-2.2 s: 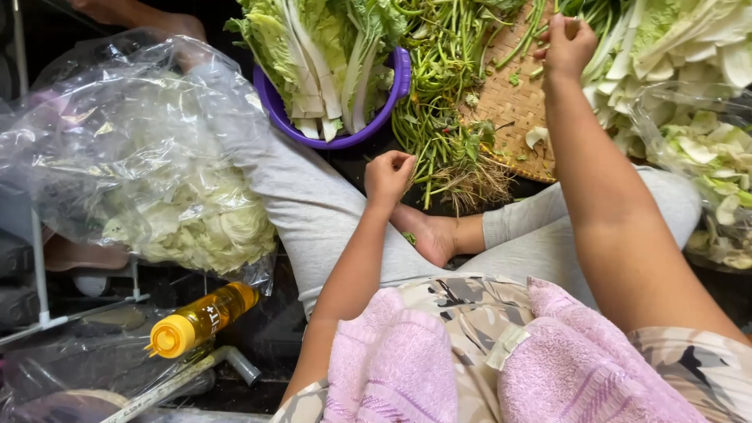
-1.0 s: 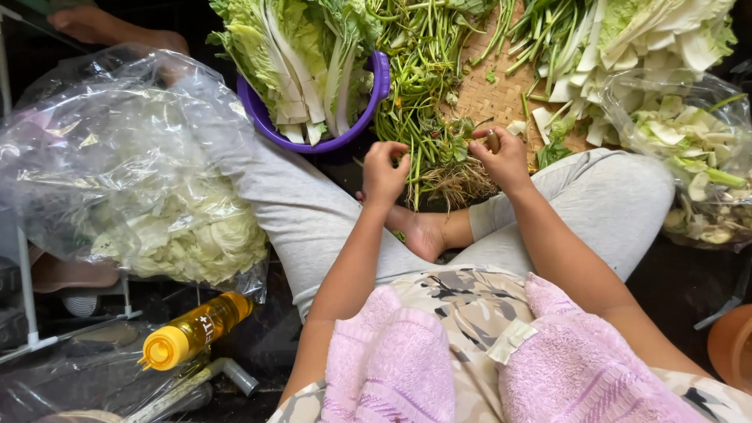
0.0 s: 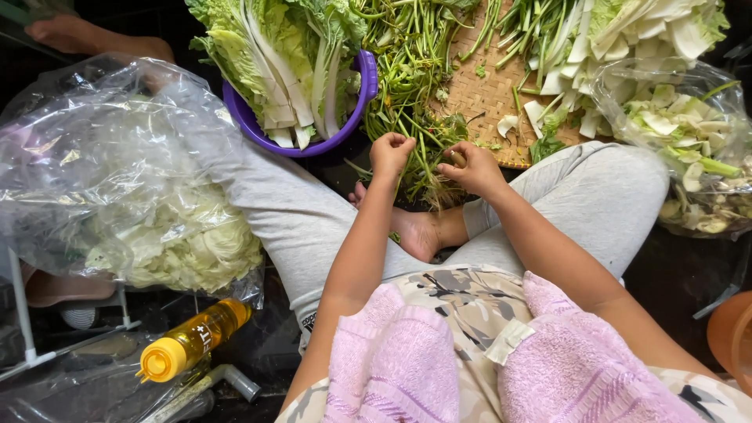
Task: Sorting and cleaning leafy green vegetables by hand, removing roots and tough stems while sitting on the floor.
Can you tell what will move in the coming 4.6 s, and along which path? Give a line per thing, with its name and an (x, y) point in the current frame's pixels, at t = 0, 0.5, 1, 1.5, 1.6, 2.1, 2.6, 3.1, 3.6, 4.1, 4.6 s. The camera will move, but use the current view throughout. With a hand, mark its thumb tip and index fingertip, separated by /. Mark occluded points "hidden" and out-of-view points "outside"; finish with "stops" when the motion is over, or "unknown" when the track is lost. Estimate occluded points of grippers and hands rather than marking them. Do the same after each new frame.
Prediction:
small knife: (457, 157) (455, 170) (452, 183) (450, 195) (440, 202) (471, 190) outside (503, 26) (431, 214) (434, 206) (427, 190)
water spinach stalk: (421, 143) (429, 163) (424, 159) (418, 163) (413, 164) (428, 185) hidden hidden hidden hidden hidden
water spinach stalk: hidden hidden hidden hidden hidden hidden hidden (396, 148) (362, 144) (362, 162) (364, 140)
left hand: (415, 141)/(409, 143) (427, 151)/(420, 152) (435, 157)/(422, 158) (441, 167)/(421, 164) (430, 168)/(414, 166) (399, 165)/(395, 177) (400, 129)/(395, 133) (394, 153)/(394, 155) (404, 162)/(396, 162) (419, 167)/(410, 167) (414, 171)/(409, 165)
right hand: (439, 166)/(446, 153) (462, 171)/(435, 169) (451, 173)/(451, 161) (450, 166)/(447, 169) (444, 169)/(424, 190) (464, 205)/(479, 202) outside (478, 30)/(494, 13) (428, 193)/(418, 179) (432, 178)/(431, 179) (421, 181)/(417, 184)

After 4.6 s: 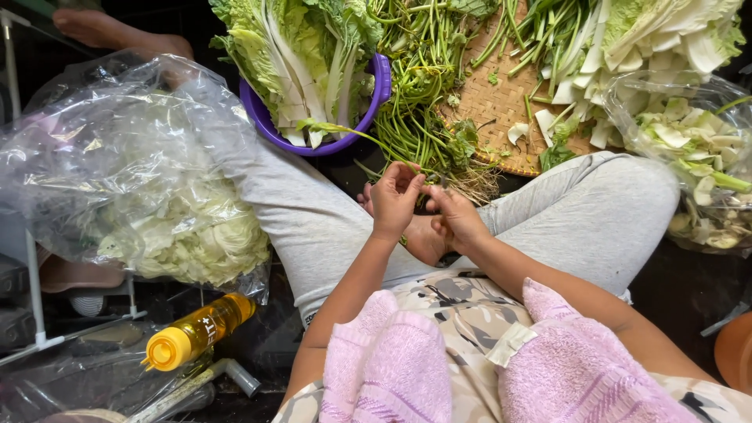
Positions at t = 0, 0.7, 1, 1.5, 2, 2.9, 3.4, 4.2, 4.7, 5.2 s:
small knife: (437, 194) (460, 119) (456, 105) (468, 68) (450, 158) (448, 143) (447, 136) (474, 165) (455, 173) (444, 201)
water spinach stalk: (376, 142) (424, 119) (424, 117) (448, 139) (380, 127) (471, 56) hidden hidden hidden hidden
water spinach stalk: hidden hidden hidden hidden hidden hidden (423, 130) (399, 146) (393, 158) (376, 154)
left hand: (425, 174)/(420, 168) (452, 200)/(450, 191) (453, 206)/(452, 195) (478, 227)/(472, 221) (416, 187)/(415, 174) (405, 156)/(408, 156) (431, 142)/(426, 139) (406, 144)/(407, 143) (435, 155)/(423, 150) (429, 166)/(422, 163)
right hand: (431, 185)/(426, 188) (427, 129)/(429, 114) (423, 121)/(428, 116) (442, 65)/(450, 81) (434, 168)/(430, 159) (457, 81)/(463, 92) (441, 152)/(446, 147) (480, 156)/(457, 142) (454, 161)/(445, 146) (442, 164)/(436, 177)

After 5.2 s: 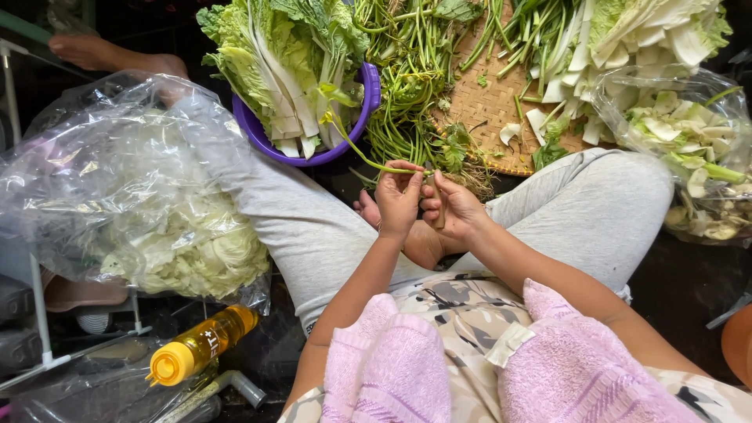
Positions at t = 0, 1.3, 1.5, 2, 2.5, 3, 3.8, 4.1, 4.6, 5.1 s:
small knife: (438, 204) hidden hidden (435, 130) (448, 136) (437, 159) (422, 190) (411, 197) (508, 78) (502, 53)
water spinach stalk: hidden hidden hidden (421, 132) (435, 109) (365, 144) (370, 151) (376, 126) (490, 48) (483, 39)
left hand: (422, 170)/(414, 168) (392, 170)/(389, 163) (391, 169)/(389, 163) (421, 154)/(416, 147) (434, 161)/(426, 154) (388, 149)/(379, 149) (403, 153)/(401, 153) (402, 151)/(393, 149) (419, 130)/(416, 131) (418, 152)/(417, 151)
right hand: (435, 168)/(429, 181) (486, 12)/(499, 16) (468, 40)/(478, 36) (427, 145)/(432, 143) (422, 157)/(431, 146) (433, 144)/(433, 133) (422, 157)/(419, 170) (414, 170)/(400, 186) (488, 66)/(492, 91) (475, 56)/(492, 48)

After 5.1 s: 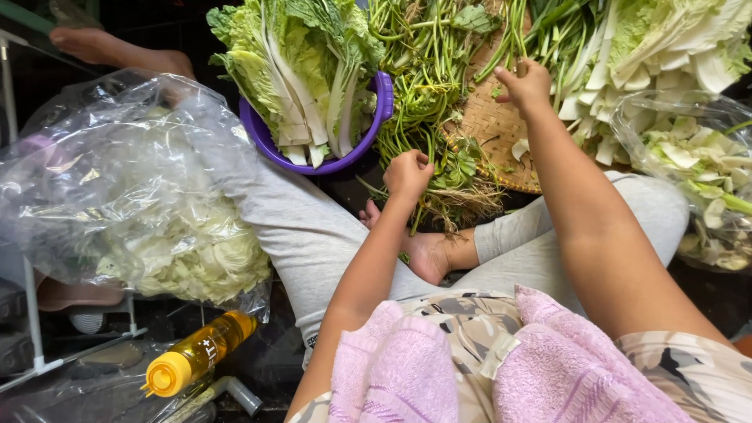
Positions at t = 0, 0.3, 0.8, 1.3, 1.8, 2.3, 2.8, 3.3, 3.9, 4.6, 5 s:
small knife: (522, 68) (497, 116) (451, 205) (453, 200) (455, 200) (461, 192) (499, 116) (536, 39) (495, 113) (447, 202) (444, 206)
water spinach stalk: hidden (415, 140) (396, 153) (396, 172) (391, 174) (393, 158) (510, 63) (507, 44) hidden hidden hidden
water spinach stalk: hidden hidden hidden hidden hidden hidden hidden hidden (414, 154) (390, 166) (381, 170)
left hand: (430, 165)/(428, 164) (422, 158)/(417, 153) (411, 157)/(406, 157) (438, 167)/(412, 162) (449, 174)/(420, 165) (443, 189)/(431, 158) (435, 184)/(422, 154) (434, 152)/(427, 159) (420, 161)/(415, 158) (416, 163)/(404, 163) (439, 177)/(427, 171)
right hand: (494, 70)/(511, 62) (482, 116)/(475, 117) (455, 187)/(439, 175) (460, 181)/(455, 172) (461, 177)/(459, 168) (456, 180)/(443, 180) (500, 99)/(503, 105) (517, 38)/(528, 33) (477, 147)/(458, 150) (451, 182)/(450, 188) (450, 183)/(445, 197)

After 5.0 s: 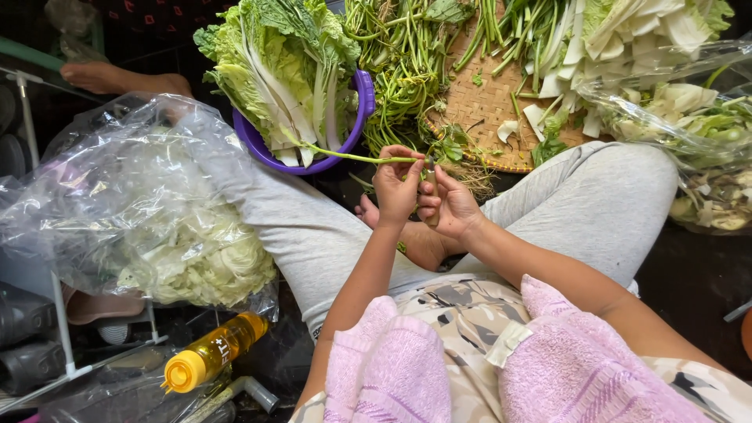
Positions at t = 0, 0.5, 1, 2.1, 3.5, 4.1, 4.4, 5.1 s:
small knife: (431, 188) (434, 205) (436, 175) hidden (441, 148) hidden hidden (466, 111)
purple basin of napa cabbage: (301, 103) (301, 103) (301, 103) (301, 103) (263, 107) stops
bunch of water spinach with roots: (404, 130) (404, 130) (404, 130) (404, 130) (404, 130) (386, 132) (389, 133) (410, 98)
water spinach stalk: (367, 159) (376, 153) (401, 134) hidden hidden hidden hidden hidden
left hand: (422, 160)/(410, 154) (430, 187)/(424, 172) (417, 207)/(416, 150) (394, 169)/(395, 162) (304, 132)/(314, 137) (375, 136)/(377, 146) (381, 125)/(380, 132) (432, 94)/(415, 74)
right hand: (435, 165)/(431, 179) (425, 179)/(422, 185) (417, 180)/(416, 178) (441, 189)/(433, 175) (433, 158)/(434, 145) (402, 164)/(403, 132) (397, 156)/(395, 132) (443, 114)/(435, 90)

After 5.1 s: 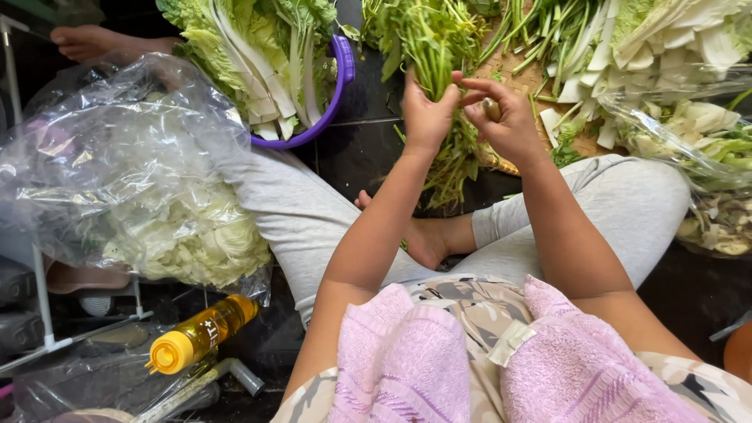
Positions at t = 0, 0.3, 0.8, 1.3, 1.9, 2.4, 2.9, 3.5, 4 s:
small knife: (490, 108) (468, 122) (466, 119) (475, 111) (408, 97) (495, 118) (483, 114) (498, 126) (467, 160)
bunch of water spinach with roots: (437, 89) (406, 83) (418, 92) (398, 83) (368, 71) (430, 69) (432, 100) stops
left hand: (454, 86)/(438, 62) (422, 77)/(388, 57) (433, 100)/(385, 80) (425, 98)/(407, 78) (393, 92)/(385, 43) (471, 67)/(409, 61) (404, 127)/(399, 115) (438, 138)/(441, 143) (438, 140)/(439, 138)
right hand: (466, 109)/(460, 83) (445, 145)/(443, 118) (443, 128)/(448, 107) (453, 108)/(450, 96) (409, 105)/(410, 97) (488, 130)/(482, 109) (473, 126)/(474, 109) (485, 124)/(485, 119) (461, 154)/(454, 136)

